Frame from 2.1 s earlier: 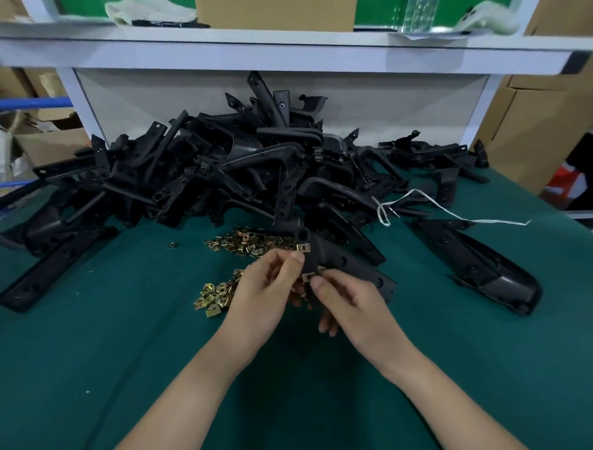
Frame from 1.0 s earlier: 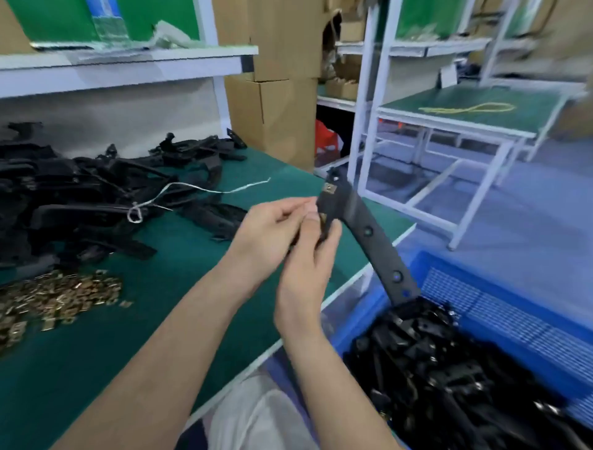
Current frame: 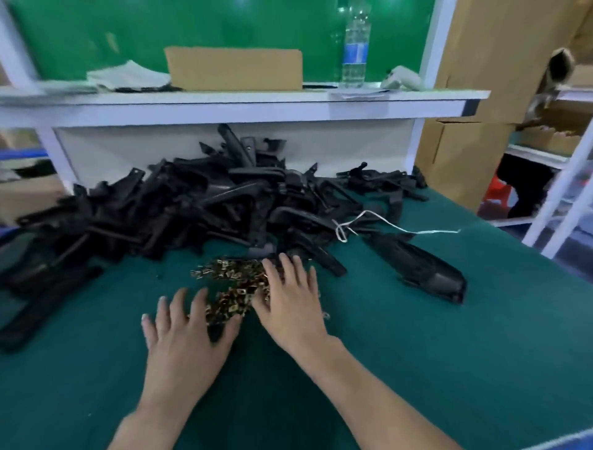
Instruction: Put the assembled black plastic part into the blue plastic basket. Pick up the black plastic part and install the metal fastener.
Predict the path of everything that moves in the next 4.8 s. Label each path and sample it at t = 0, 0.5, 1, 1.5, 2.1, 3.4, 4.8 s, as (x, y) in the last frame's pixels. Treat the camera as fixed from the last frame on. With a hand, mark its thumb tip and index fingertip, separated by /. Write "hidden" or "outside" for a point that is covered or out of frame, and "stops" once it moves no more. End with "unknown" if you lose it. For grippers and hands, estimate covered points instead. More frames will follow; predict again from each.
black angled plastic part: (315, 251) (315, 251) (315, 251) (310, 249) (243, 274) (304, 286) (304, 283)
left hand: (236, 317)/(201, 301) (250, 302)/(234, 273) (249, 304)/(247, 281) (246, 303)/(246, 290) (186, 261)/(200, 255) (262, 295)/(262, 312) (241, 274)/(241, 272)
right hand: (255, 290)/(267, 258) (256, 290)/(259, 270) (266, 273)/(263, 258) (319, 257)/(327, 242) (267, 279)/(255, 295) (340, 233)/(321, 248) (338, 236)/(321, 247)

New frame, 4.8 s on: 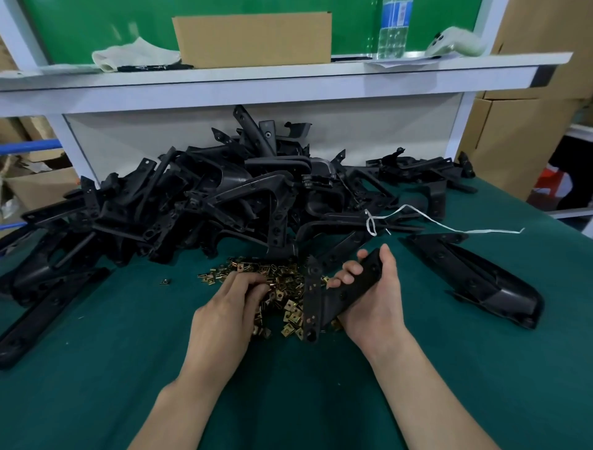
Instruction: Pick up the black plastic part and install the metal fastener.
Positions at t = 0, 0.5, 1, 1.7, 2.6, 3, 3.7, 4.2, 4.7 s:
brass clip fastener: hidden hidden hidden (279, 295) (290, 288) (284, 287) (285, 287) (293, 289) (295, 293)
left hand: (262, 287)/(262, 283) (265, 292)/(263, 281) (268, 288)/(270, 279) (272, 300)/(280, 291) (288, 300)/(292, 281) (272, 287)/(287, 291) (277, 286)/(291, 290) (290, 294)/(294, 279) (294, 297)/(298, 283)

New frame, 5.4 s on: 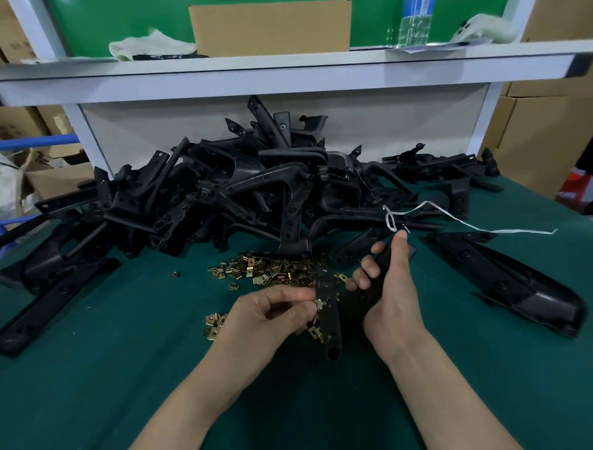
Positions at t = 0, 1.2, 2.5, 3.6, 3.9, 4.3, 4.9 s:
black angled plastic part: (352, 304) (335, 309) (331, 312) (330, 311) (334, 308) (333, 308) (356, 299)
brass clip fastener: (318, 304) (288, 304) (292, 307) (293, 305) (299, 296) (298, 296) (334, 274)
left hand: (315, 306)/(320, 286) (317, 295)/(313, 313) (314, 301)/(297, 338) (311, 298)/(290, 334) (315, 298)/(291, 325) (308, 300)/(288, 329) (289, 309)/(254, 279)
right hand: (401, 227)/(374, 250) (373, 236)/(358, 260) (367, 238)/(353, 260) (367, 239)/(351, 262) (377, 240)/(360, 260) (373, 240)/(357, 261) (403, 243)/(388, 258)

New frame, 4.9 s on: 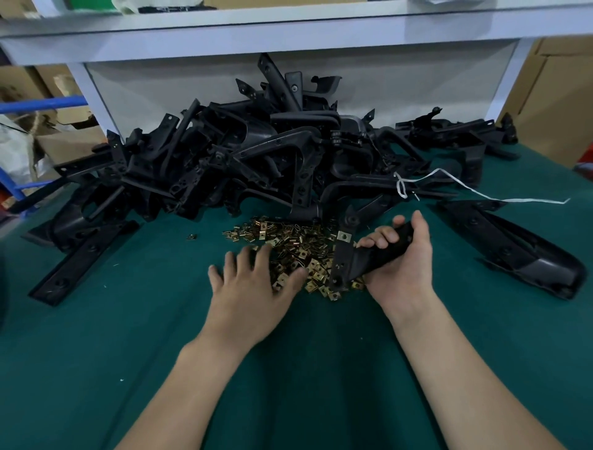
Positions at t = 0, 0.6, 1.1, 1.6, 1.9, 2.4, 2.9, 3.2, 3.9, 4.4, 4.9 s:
brass clip fastener: (344, 237) (339, 243) (334, 248) (333, 248) (339, 243) (344, 240) (348, 237) (351, 237) (346, 236) (333, 240) (325, 245)
brass clip fastener: hidden hidden hidden hidden hidden (323, 249) (332, 257) (335, 260) (336, 264) (323, 267) (319, 273)
left hand: (301, 267)/(267, 240) (285, 258)/(276, 242) (291, 255)/(285, 258) (276, 247)/(267, 259) (307, 256)/(303, 259) (319, 253)/(333, 237) (325, 258)/(340, 245) (328, 259)/(345, 248) (330, 260)/(344, 253) (350, 278)/(328, 283) (342, 278)/(316, 296)
right hand: (413, 208)/(397, 222) (408, 208)/(392, 223) (401, 204)/(386, 220) (400, 205)/(386, 221) (407, 205)/(393, 220) (413, 206)/(397, 219) (415, 208)/(399, 221) (417, 209)/(401, 222) (425, 206)/(407, 220) (418, 205)/(397, 219) (410, 203)/(390, 220)

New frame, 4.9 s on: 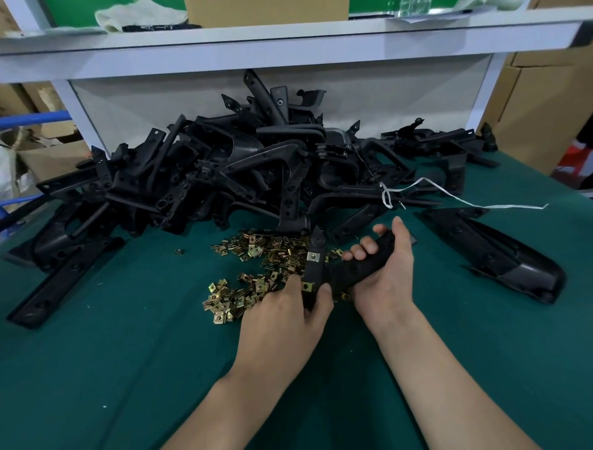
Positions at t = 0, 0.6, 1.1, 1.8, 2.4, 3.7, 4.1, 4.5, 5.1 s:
left hand: (330, 291)/(305, 309) (328, 292)/(302, 310) (328, 289)/(303, 308) (328, 291)/(302, 314) (328, 290)/(299, 311) (334, 284)/(311, 274) (333, 283)/(315, 274) (331, 280)/(312, 278) (328, 284)/(308, 287)

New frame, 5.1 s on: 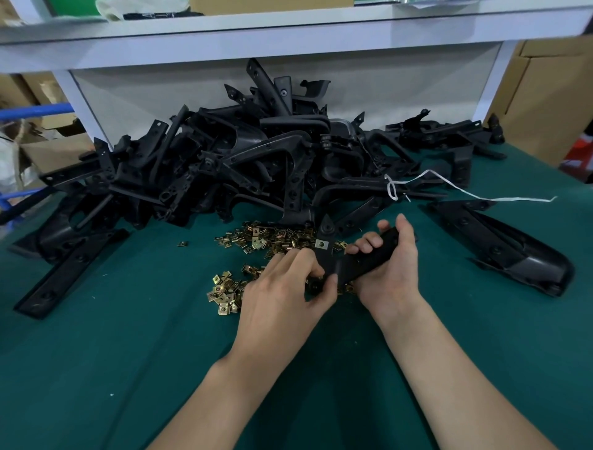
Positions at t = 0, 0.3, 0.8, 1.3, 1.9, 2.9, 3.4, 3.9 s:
black angled plastic part: (348, 266) (349, 265) (349, 265) (356, 260) (301, 242) (308, 279) (303, 265) (314, 257)
brass clip fastener: (322, 244) (326, 241) (324, 240) (335, 239) (279, 206) (313, 235) (323, 221) hidden
brass clip fastener: hidden hidden (319, 270) (326, 269) (260, 227) (281, 238) (297, 214) hidden
left hand: (333, 276)/(313, 278) (345, 281)/(321, 273) (333, 277)/(310, 288) (337, 277)/(314, 293) (270, 231)/(267, 221) (278, 254)/(287, 232) (250, 220)/(265, 198) (313, 265)/(321, 228)
right hand: (397, 211)/(380, 225) (400, 212)/(382, 225) (400, 211)/(383, 224) (407, 212)/(390, 223) (357, 204)/(344, 220) (303, 247)/(303, 227) (315, 226)/(309, 213) (320, 226)/(295, 225)

